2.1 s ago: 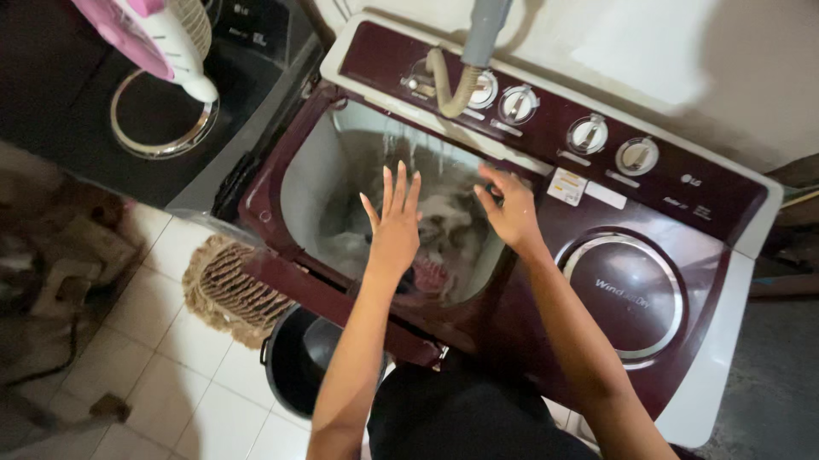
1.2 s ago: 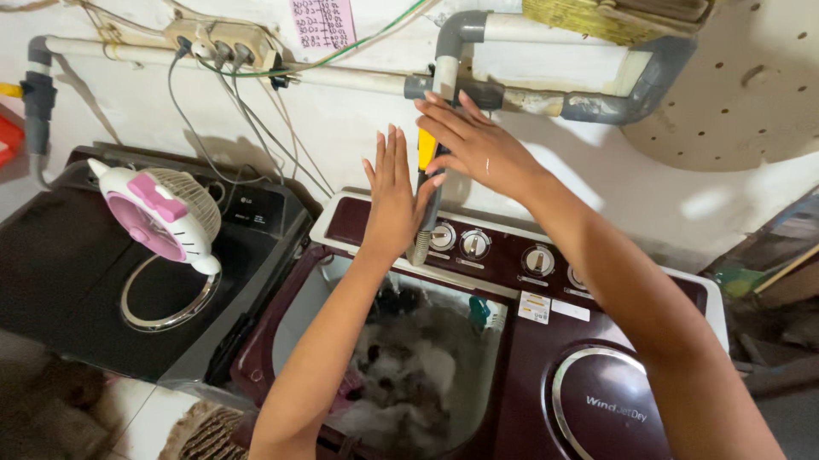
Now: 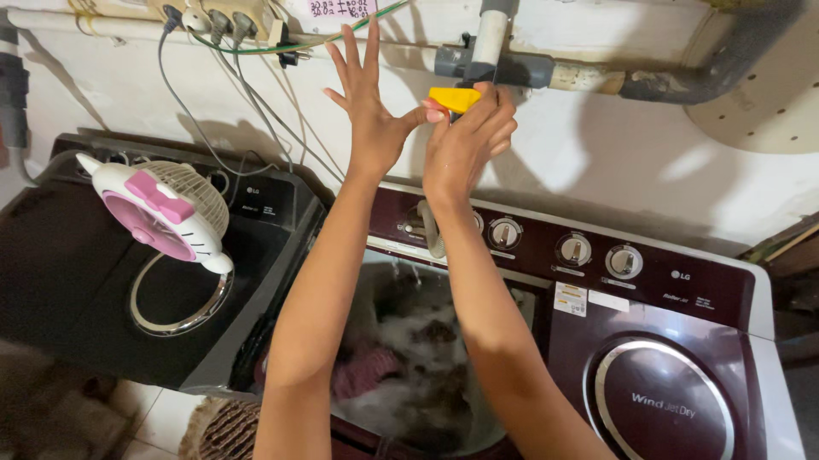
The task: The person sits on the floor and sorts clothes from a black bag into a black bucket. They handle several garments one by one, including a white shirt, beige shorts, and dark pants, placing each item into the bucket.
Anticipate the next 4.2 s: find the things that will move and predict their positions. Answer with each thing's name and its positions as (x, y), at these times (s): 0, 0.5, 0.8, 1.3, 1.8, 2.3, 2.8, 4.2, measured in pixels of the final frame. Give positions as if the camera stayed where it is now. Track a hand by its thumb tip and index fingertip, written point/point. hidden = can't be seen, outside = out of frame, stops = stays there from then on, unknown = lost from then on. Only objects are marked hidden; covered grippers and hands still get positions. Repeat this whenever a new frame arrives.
yellow valve handle: (454, 98) (378, 11) hidden hidden hidden hidden hidden hidden
left hand: (446, 117)/(370, 27) (371, 132)/(299, 101) (282, 323)/(227, 294) outside unknown
right hand: (435, 112)/(484, 84) (373, 127)/(394, 82) (329, 313)/(321, 270) outside unknown

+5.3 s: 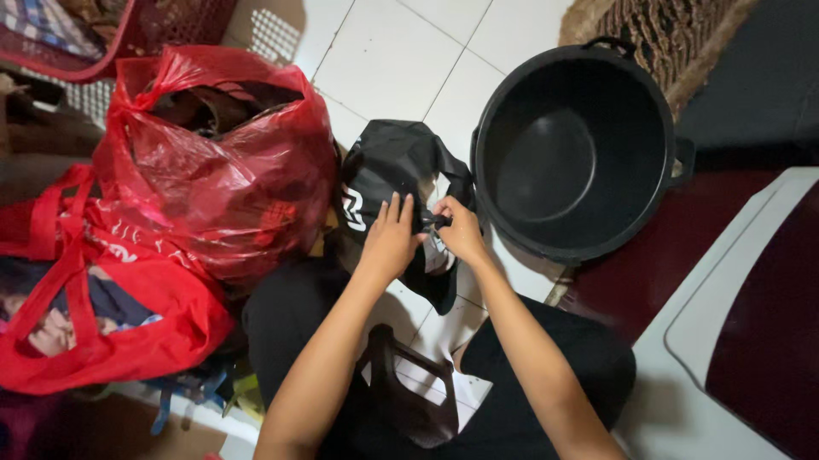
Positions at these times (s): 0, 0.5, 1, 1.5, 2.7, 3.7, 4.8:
black bag with white logo: (403, 198) (405, 205) (406, 210) (419, 200) (411, 201) (408, 200) (424, 214)
black plastic bucket: (573, 153) (573, 153) (573, 153) (589, 143) (573, 214) stops
left hand: (426, 238)/(407, 195) (431, 255)/(429, 205) (430, 272)/(426, 226) (396, 253)/(407, 221) (428, 233)/(430, 222) (427, 236)/(429, 223) (406, 232)/(406, 220)
right hand: (444, 228)/(440, 212) (445, 226)/(441, 209) (437, 225)/(445, 214) (521, 214)/(542, 192) (439, 244)/(440, 224) (461, 233)/(462, 230) (515, 226)/(514, 219)

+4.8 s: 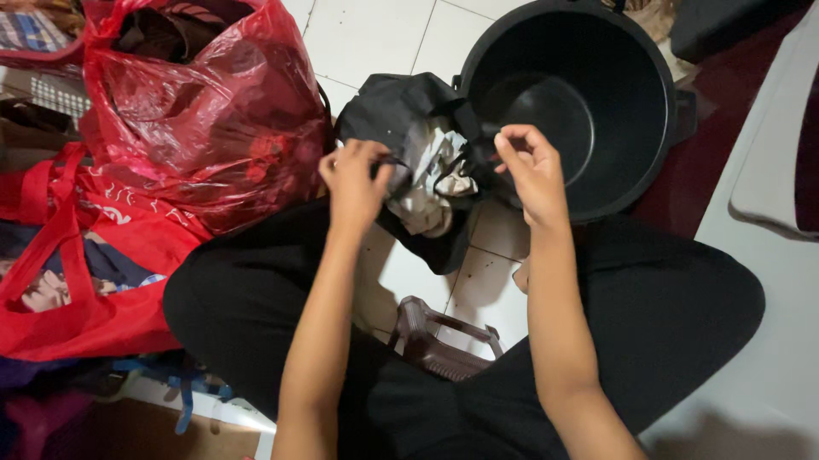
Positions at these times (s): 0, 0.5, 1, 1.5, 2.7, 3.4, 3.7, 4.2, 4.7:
black bag with white logo: (409, 160) (406, 154) (396, 173) (398, 206) (409, 196) (406, 185) (412, 188) (401, 198) (401, 198)
white garment: (435, 169) (435, 169) (435, 169) (435, 169) (435, 169) (435, 169) (420, 192) (414, 168) (493, 120)
left hand: (388, 169)/(385, 154) (336, 221)/(317, 171) (289, 196)/(275, 168) (366, 189)/(357, 164) (335, 227)/(328, 212) (359, 187)/(367, 149) (377, 191)/(392, 149) (381, 167)/(388, 135) (451, 189)/(409, 94)
right hand: (500, 138)/(499, 133) (499, 171)/(500, 156) (402, 168)/(392, 147) (390, 147)/(351, 110) (374, 130)/(380, 126) (451, 153)/(448, 127) (434, 223)/(419, 166) (446, 170)/(428, 156) (577, 73)/(569, 59)

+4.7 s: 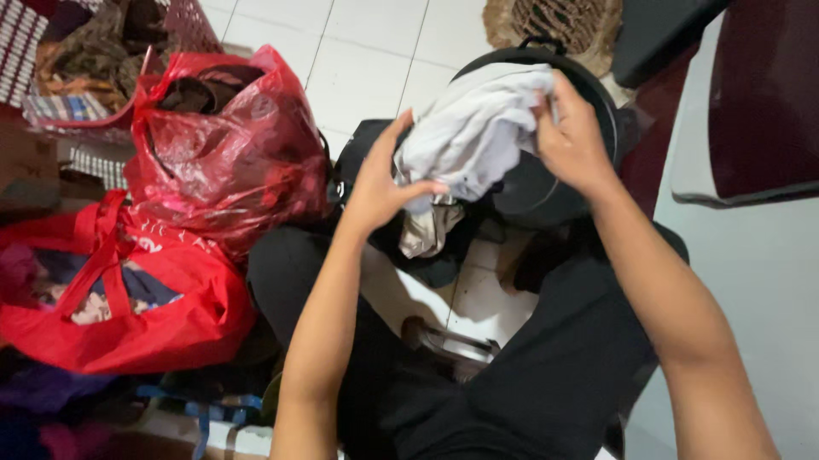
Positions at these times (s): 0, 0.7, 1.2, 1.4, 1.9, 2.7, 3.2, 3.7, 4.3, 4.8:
black bag with white logo: (399, 211) (399, 211) (399, 211) (399, 211) (399, 211) (399, 211) (399, 211) (399, 211) (399, 211) (411, 196)
white garment: (471, 130) (451, 151) (452, 129) (466, 133) (508, 119) (598, 88) (519, 119) (574, 95) (525, 118) (547, 109)
left hand: (440, 190)/(404, 115) (436, 153)/(429, 140) (460, 174)/(418, 123) (452, 167)/(428, 126) (415, 141)/(402, 125) (487, 170)/(491, 152) (494, 159)/(494, 141) (427, 128)/(433, 124) (438, 152)/(436, 148) (408, 211)/(417, 179)
right hand: (531, 94)/(524, 85) (529, 146)/(572, 89) (488, 157)/(476, 131) (498, 138)/(497, 129) (556, 84)/(565, 105) (605, 96)/(633, 69) (506, 173)/(496, 140) (609, 88)/(615, 82) (527, 145)/(537, 112) (471, 206)/(456, 182)

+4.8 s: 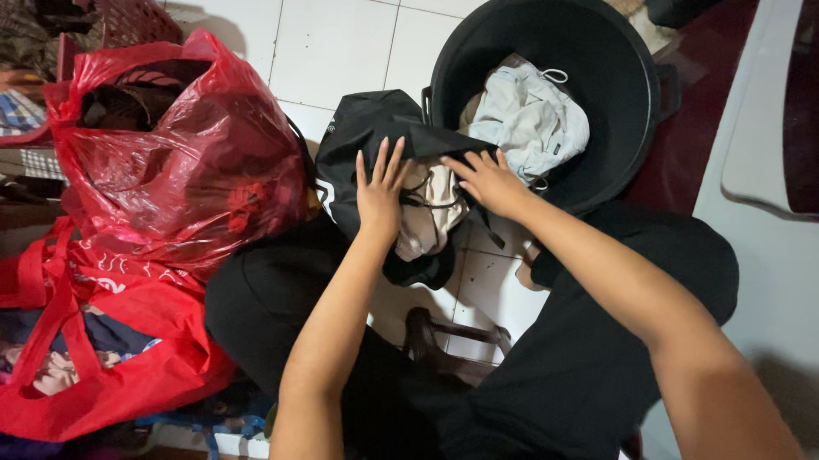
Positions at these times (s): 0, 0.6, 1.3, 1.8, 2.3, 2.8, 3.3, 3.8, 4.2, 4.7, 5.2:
black bag with white logo: (394, 185) (381, 200) stops
beige drawstring shorts: (429, 210) (429, 184) (561, 94) (560, 98) (510, 108) (472, 142) (484, 132) (440, 151) (446, 138) (469, 153) (528, 136)
left hand: (396, 193)/(405, 157) (348, 169)/(357, 115) (466, 191)/(426, 102) (472, 197)/(447, 90) (429, 123)/(426, 115) (467, 168)/(445, 126) (373, 129)/(352, 97) (317, 94)/(327, 87) (295, 94)/(307, 86) (375, 99)/(366, 90) (517, 149)/(544, 153)
right hand: (465, 186)/(448, 159) (477, 150)/(466, 143) (673, 61)/(678, 53) (683, 72)/(665, 52) (590, 91)/(586, 72) (492, 150)/(489, 123) (639, 76)/(647, 69) (531, 185)/(530, 132) (593, 124)/(621, 109) (549, 160)/(557, 138) (565, 136)/(586, 113)

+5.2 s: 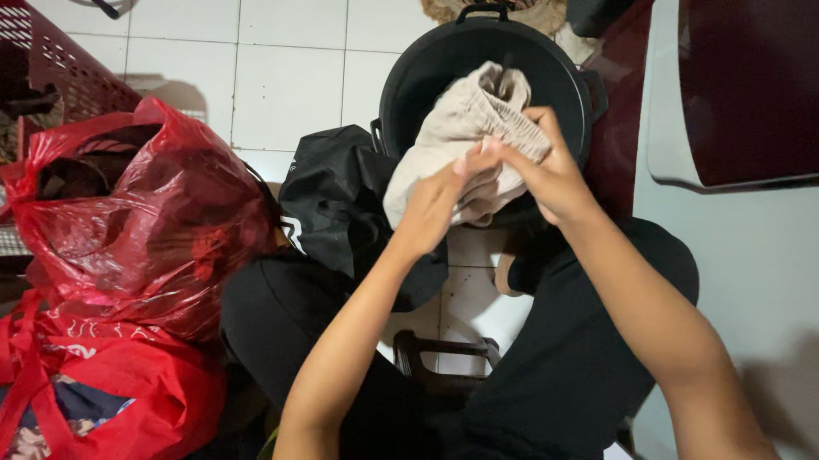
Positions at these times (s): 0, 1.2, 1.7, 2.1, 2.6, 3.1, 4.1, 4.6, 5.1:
dark pants: hidden (374, 247) (374, 247) (374, 247) (377, 240) (394, 207) (455, 167) (532, 138) (552, 135)
left hand: (455, 159)/(485, 160) (351, 231)/(355, 198) (286, 205)/(294, 188) (281, 209)/(284, 181) (315, 198)/(310, 175) (370, 213)/(348, 176) (413, 126)/(421, 140) (445, 123)/(442, 91) (537, 206)/(488, 119)
right hand: (498, 142)/(513, 120) (409, 226)/(397, 180) (436, 204)/(408, 179) (416, 197)/(404, 179) (394, 248)/(395, 231) (443, 179)/(439, 176) (481, 205)/(486, 126) (592, 80)/(592, 76) (598, 102)/(595, 76)

